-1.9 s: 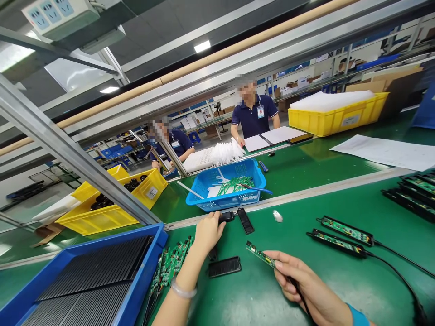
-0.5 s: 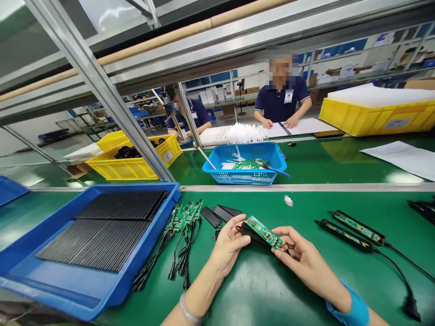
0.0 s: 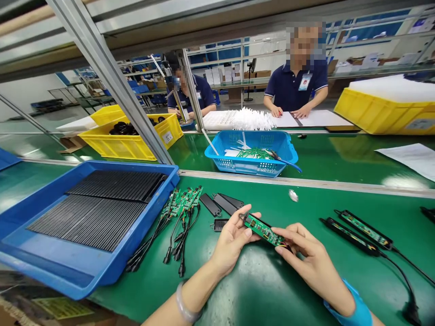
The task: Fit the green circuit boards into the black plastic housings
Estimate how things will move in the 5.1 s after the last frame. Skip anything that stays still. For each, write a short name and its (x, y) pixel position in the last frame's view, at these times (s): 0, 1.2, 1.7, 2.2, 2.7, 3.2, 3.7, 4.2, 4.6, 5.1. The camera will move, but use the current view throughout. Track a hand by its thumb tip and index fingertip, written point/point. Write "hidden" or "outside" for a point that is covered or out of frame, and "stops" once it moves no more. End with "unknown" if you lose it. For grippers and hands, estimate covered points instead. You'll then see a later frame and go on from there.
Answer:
green circuit board with cable: (263, 230) (254, 230) (255, 230) (257, 235) (265, 269) (266, 273) (265, 243) (313, 235) (340, 244) (340, 244)
black plastic housing: (262, 232) (253, 233) (254, 233) (256, 237) (266, 272) (266, 275) (266, 245) (313, 237) (339, 246) (339, 246)
green circuit board with cable: hidden hidden hidden hidden hidden hidden hidden hidden (178, 200) (259, 243)
black plastic housing: (221, 225) (221, 225) (221, 225) (221, 225) (221, 225) (221, 225) (221, 225) (221, 225) (221, 225) (236, 227)
left hand: (254, 230)/(251, 207) (258, 228)/(243, 208) (259, 228)/(243, 205) (262, 231)/(249, 206) (273, 268)/(278, 238) (274, 268)/(283, 249) (263, 231)/(259, 219) (222, 229)/(225, 220) (175, 207)/(173, 200) (231, 237)/(235, 221)
right hand: (278, 246)/(271, 230) (270, 252)/(284, 263) (271, 248)/(278, 264) (267, 253)/(275, 265) (274, 252)/(265, 246) (273, 252)/(272, 258) (300, 196)/(297, 202) (319, 247)/(308, 226) (266, 254)/(255, 245) (270, 248)/(259, 244)

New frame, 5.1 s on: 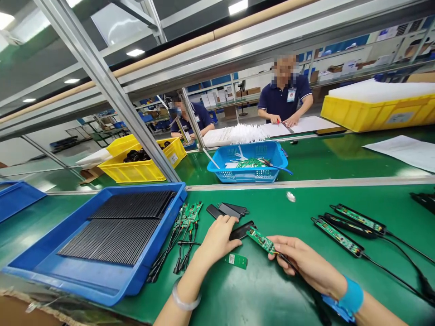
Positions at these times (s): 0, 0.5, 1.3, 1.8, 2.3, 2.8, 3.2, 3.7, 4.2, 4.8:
green circuit board with cable: (262, 240) (267, 230) (263, 231) (262, 240) (256, 231) (256, 233) (257, 233) (259, 234) (270, 267) (271, 271)
black plastic housing: (241, 231) (258, 227) (261, 232) (261, 240) (255, 232) (255, 233) (256, 234) (258, 235) (271, 268) (271, 272)
left hand: (238, 240)/(240, 225) (258, 230)/(253, 210) (261, 230)/(249, 208) (267, 234)/(250, 214) (259, 226)/(244, 211) (259, 228)/(245, 214) (260, 229)/(246, 215) (262, 230)/(248, 214) (273, 260)/(272, 230) (273, 260)/(276, 233)
right hand: (271, 242)/(262, 242) (280, 241)/(271, 224) (278, 246)/(271, 231) (268, 245)/(265, 254) (271, 247)/(281, 258) (269, 246)/(281, 255) (269, 247)/(278, 250) (269, 242)/(281, 250) (275, 245)/(264, 241) (275, 246)/(273, 251)

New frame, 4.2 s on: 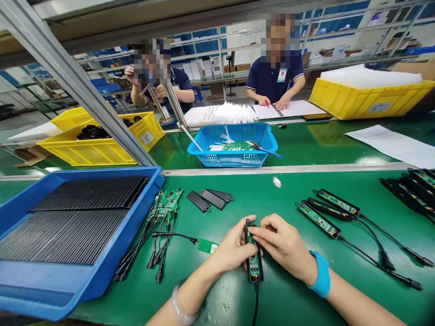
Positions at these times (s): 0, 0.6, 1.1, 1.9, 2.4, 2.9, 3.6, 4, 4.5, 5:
green circuit board with cable: (253, 254) (253, 257) (245, 227) (308, 223) stops
black plastic housing: (254, 255) (254, 259) (246, 227) (308, 225) stops
green circuit board with cable: (208, 246) (208, 246) (208, 246) (225, 217) (258, 207) (257, 212) (249, 217) (246, 216) (244, 216) (241, 222)
black plastic housing: (213, 199) (213, 199) (213, 199) (213, 199) (227, 208) (241, 216) (245, 212) (245, 217) (243, 218) (240, 224)
black plastic housing: (222, 195) (222, 195) (222, 195) (222, 195) (221, 196) (218, 179) stops
left hand: (257, 249)/(257, 218) (257, 250)/(261, 221) (251, 225)/(238, 203) (224, 236)/(227, 223) (211, 200)/(218, 196) (238, 223)/(240, 213) (239, 219)/(231, 199) (237, 213)/(235, 197) (240, 213)/(235, 198) (251, 222)/(234, 199)
right hand: (260, 235)/(249, 231) (260, 235)/(258, 241) (271, 185)/(270, 189) (264, 241)/(256, 226) (262, 217)/(257, 205) (267, 221)/(256, 203) (260, 228)/(256, 218) (261, 228)/(254, 218) (260, 229)/(254, 217) (250, 229)/(241, 227)

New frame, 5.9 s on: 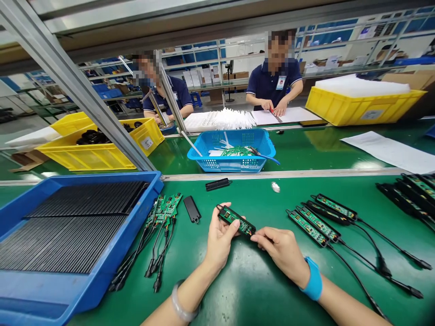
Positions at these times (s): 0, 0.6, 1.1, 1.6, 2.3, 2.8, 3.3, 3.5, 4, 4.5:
green circuit board with cable: (237, 221) (237, 221) (238, 224) (250, 254) (250, 253) (247, 255) (244, 229) (251, 228) (318, 220) (292, 235)
black plastic housing: (237, 223) (237, 223) (238, 225) (250, 255) (250, 255) (247, 257) (245, 230) (252, 230) (318, 222) (291, 237)
left hand: (239, 219)/(229, 205) (240, 220)/(230, 209) (242, 221)/(233, 207) (254, 253)/(260, 228) (255, 253)/(264, 233) (251, 252)/(261, 239) (246, 230)/(241, 212) (252, 244)/(251, 216) (253, 236)/(251, 218) (254, 234)/(251, 219)
right hand: (252, 236)/(255, 246) (252, 231)/(253, 246) (250, 238)/(256, 248) (255, 237)/(248, 235) (254, 238)/(248, 237) (255, 238)/(254, 244) (270, 194)/(269, 197) (259, 239)/(254, 219) (320, 229)/(315, 220) (305, 239)/(323, 220)

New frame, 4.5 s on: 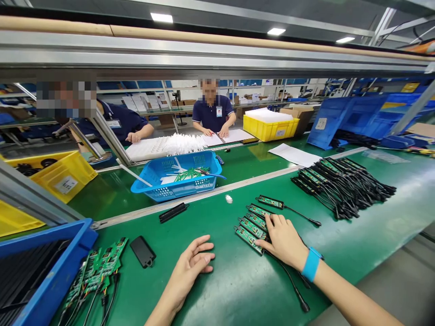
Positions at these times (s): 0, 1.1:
green circuit board with cable: (256, 220) (288, 189)
black plastic housing: (255, 222) (287, 191)
green circuit board with cable: (251, 228) (284, 192)
black plastic housing: (251, 230) (283, 194)
green circuit board with cable: (249, 239) (270, 202)
black plastic housing: (248, 241) (270, 204)
black housing with fitted board and cable: (260, 211) (293, 186)
black housing with fitted board and cable: (271, 202) (298, 182)
right hand: (256, 238)/(265, 217) (288, 193)/(295, 190)

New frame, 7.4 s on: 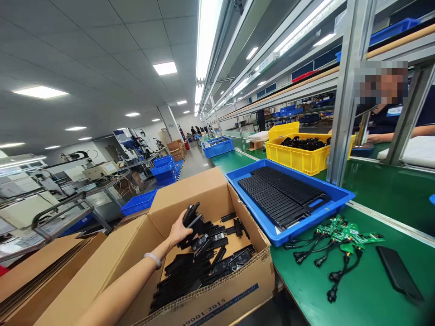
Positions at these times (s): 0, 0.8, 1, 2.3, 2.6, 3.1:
bunch of black plastic housings: (192, 216) outside outside outside stops
left hand: (190, 229)/(189, 209) outside outside outside outside outside

